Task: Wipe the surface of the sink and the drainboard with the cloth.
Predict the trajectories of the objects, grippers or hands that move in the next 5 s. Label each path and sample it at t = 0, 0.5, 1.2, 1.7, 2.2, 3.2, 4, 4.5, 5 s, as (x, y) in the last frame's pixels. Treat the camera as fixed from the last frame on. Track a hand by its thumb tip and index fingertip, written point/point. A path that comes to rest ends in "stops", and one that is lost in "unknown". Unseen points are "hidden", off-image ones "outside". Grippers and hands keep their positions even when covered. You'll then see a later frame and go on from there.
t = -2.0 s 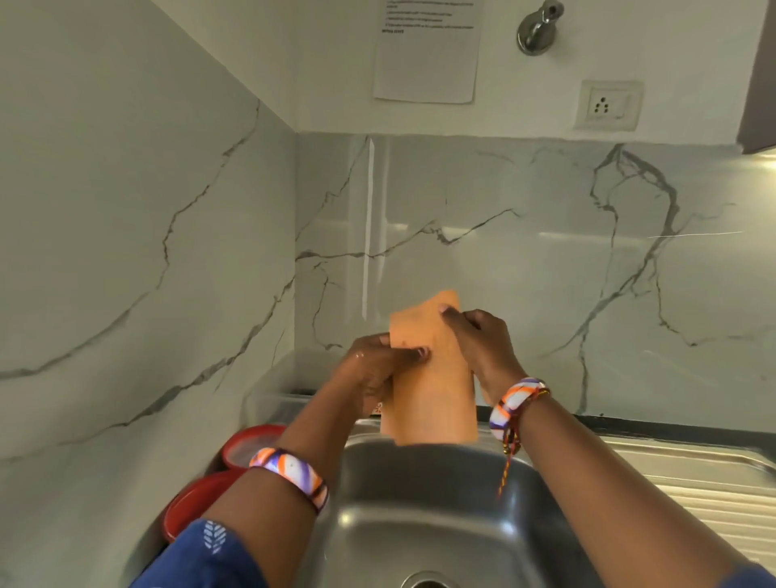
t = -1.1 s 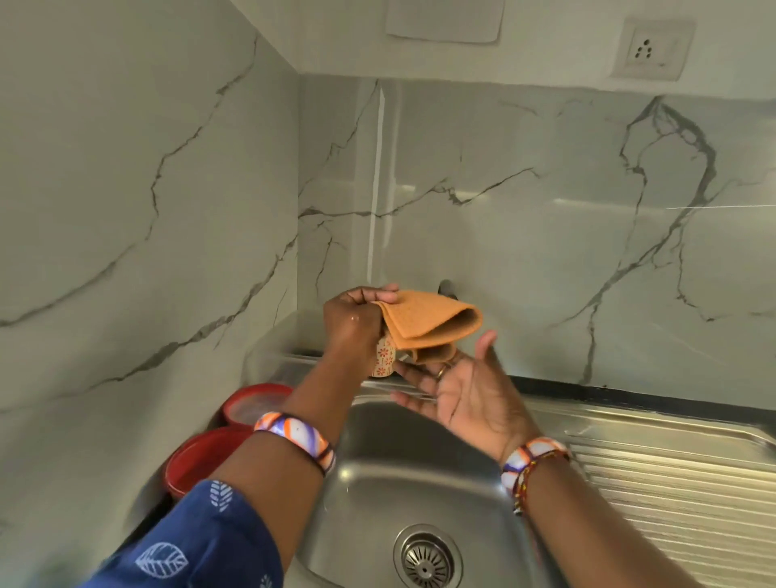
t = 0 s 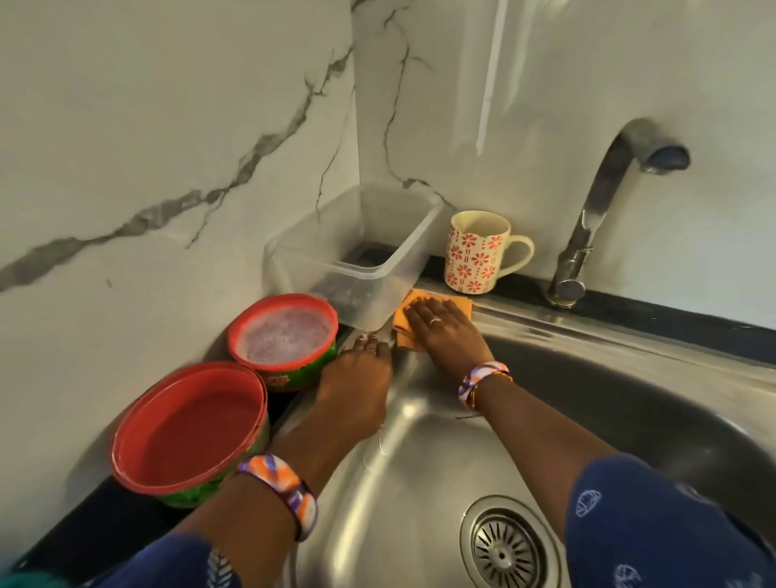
orange cleaning cloth: (430, 319) (554, 349) (434, 330) (513, 334) outside outside outside outside outside
left hand: (377, 385)/(387, 325) (379, 379)/(387, 321) (370, 382)/(380, 341) (376, 388)/(387, 328) (507, 388)/(490, 357) outside/(745, 466) outside outside/(768, 475) outside
right hand: (437, 354)/(421, 324) (567, 366)/(557, 344) (434, 327)/(420, 309) (511, 332)/(491, 306) outside outside outside outside outside

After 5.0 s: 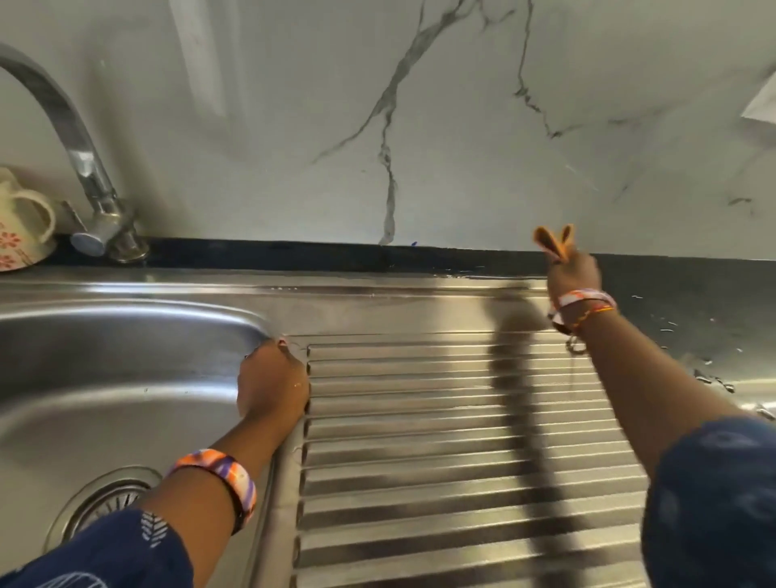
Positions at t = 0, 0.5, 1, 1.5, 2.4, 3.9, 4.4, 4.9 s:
orange cleaning cloth: (559, 249) (387, 278) (488, 242) (487, 310) (572, 385) (336, 379) outside outside
left hand: (274, 340)/(291, 364) (274, 338)/(288, 361) (278, 344)/(283, 355) (279, 343)/(287, 358) (272, 384)/(261, 389) (254, 441)/(260, 460) outside outside
right hand: (549, 268)/(554, 263) (367, 285)/(368, 262) (481, 275)/(477, 260) (460, 306)/(481, 300) (583, 415)/(586, 368) (308, 392)/(306, 353) outside/(238, 555) outside/(344, 572)

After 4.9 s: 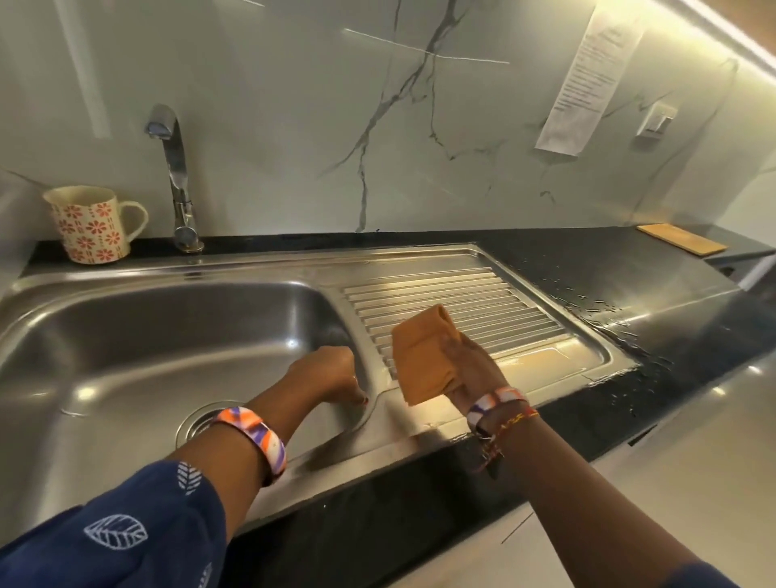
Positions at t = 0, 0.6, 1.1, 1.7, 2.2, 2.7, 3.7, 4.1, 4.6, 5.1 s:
orange cleaning cloth: (427, 353) (414, 301) (500, 258) (557, 300) (611, 363) (498, 401) (583, 332) (577, 340) (443, 377) (395, 378)
left hand: (367, 396)/(349, 387) (376, 304)/(361, 278) (440, 291)/(426, 276) (437, 299)/(424, 283) (401, 350)/(372, 320) (352, 442)/(352, 433) (383, 388)/(365, 380) (382, 395)/(369, 394) (340, 436)/(327, 435) (298, 448)/(272, 470)
right hand: (433, 333)/(425, 331) (385, 309)/(378, 287) (475, 267)/(473, 248) (537, 305)/(539, 284) (572, 363)/(574, 351) (458, 397)/(456, 382) (590, 301)/(577, 323) (551, 340)/(542, 337) (420, 379)/(411, 369) (420, 363)/(408, 358)

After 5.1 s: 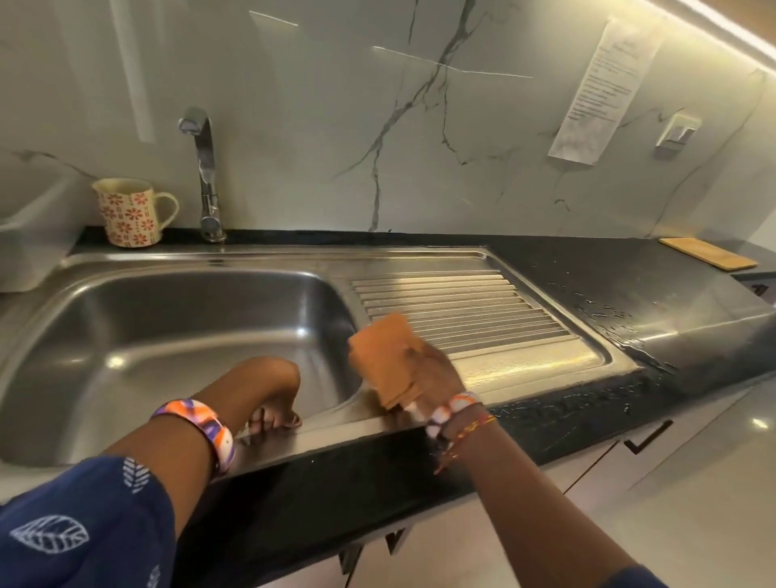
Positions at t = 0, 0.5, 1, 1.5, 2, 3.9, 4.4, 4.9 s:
orange cleaning cloth: (388, 359) (527, 350) (382, 381) (509, 331) (483, 326) (540, 293) (401, 300) (504, 265)
left hand: (294, 417)/(269, 435) (292, 417)/(269, 423) (299, 419)/(284, 423) (337, 396)/(325, 387) (384, 384)/(363, 374) (383, 351)/(357, 353) (379, 347)/(361, 352) (373, 340)/(360, 356)
right hand: (412, 346)/(401, 341) (493, 340)/(500, 346) (351, 388)/(345, 370) (518, 327)/(508, 327) (454, 316)/(449, 313) (522, 283)/(527, 293) (378, 301)/(370, 291) (498, 265)/(501, 261)

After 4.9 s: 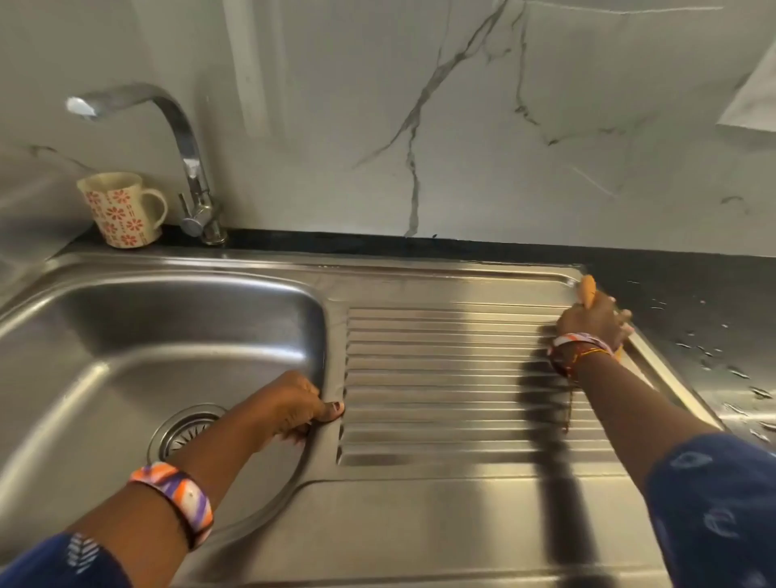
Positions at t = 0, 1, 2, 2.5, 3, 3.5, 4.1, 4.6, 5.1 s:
orange cleaning cloth: (594, 306) (318, 277) (159, 555) (485, 541) outside outside outside outside outside
left hand: (343, 408)/(322, 427) (345, 387)/(328, 402) outside outside (312, 505)/(269, 504) (318, 504)/(277, 505) outside outside outside
right hand: (581, 305)/(591, 296) (306, 284)/(303, 280) (119, 562)/(136, 543) unknown

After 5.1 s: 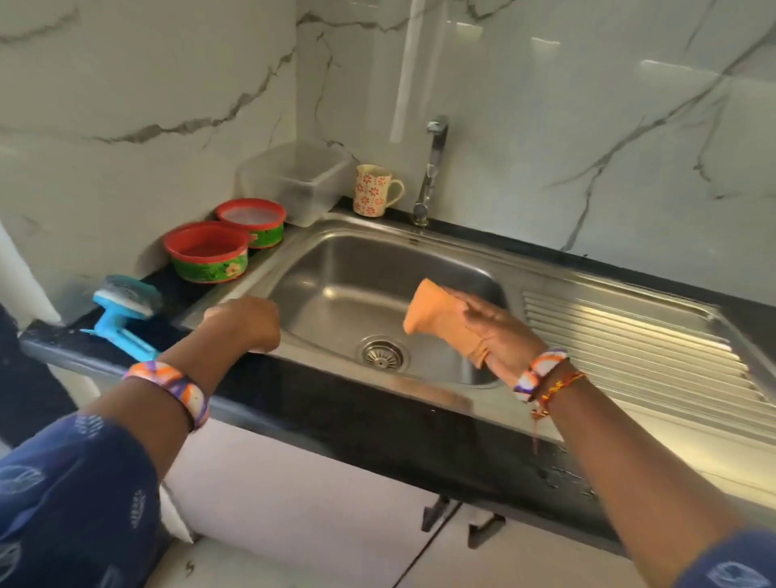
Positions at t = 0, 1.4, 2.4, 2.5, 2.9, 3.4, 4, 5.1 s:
orange cleaning cloth: (445, 320) (231, 303) (261, 282) (271, 274) (281, 258) (298, 246) (358, 229) (459, 256)
left hand: (272, 334)/(264, 318) (225, 248)/(228, 229) (228, 259)/(230, 245) (231, 260)/(229, 242) (310, 199)/(295, 181) (304, 175)/(304, 172) (302, 176)/(301, 172) (311, 255)/(318, 253)
right hand: (442, 315)/(428, 296) (235, 314)/(211, 301) (287, 294)/(261, 287) (290, 288)/(268, 279) (304, 264)/(294, 255) (314, 257)/(297, 246) (349, 228)/(351, 225) (446, 253)/(456, 243)

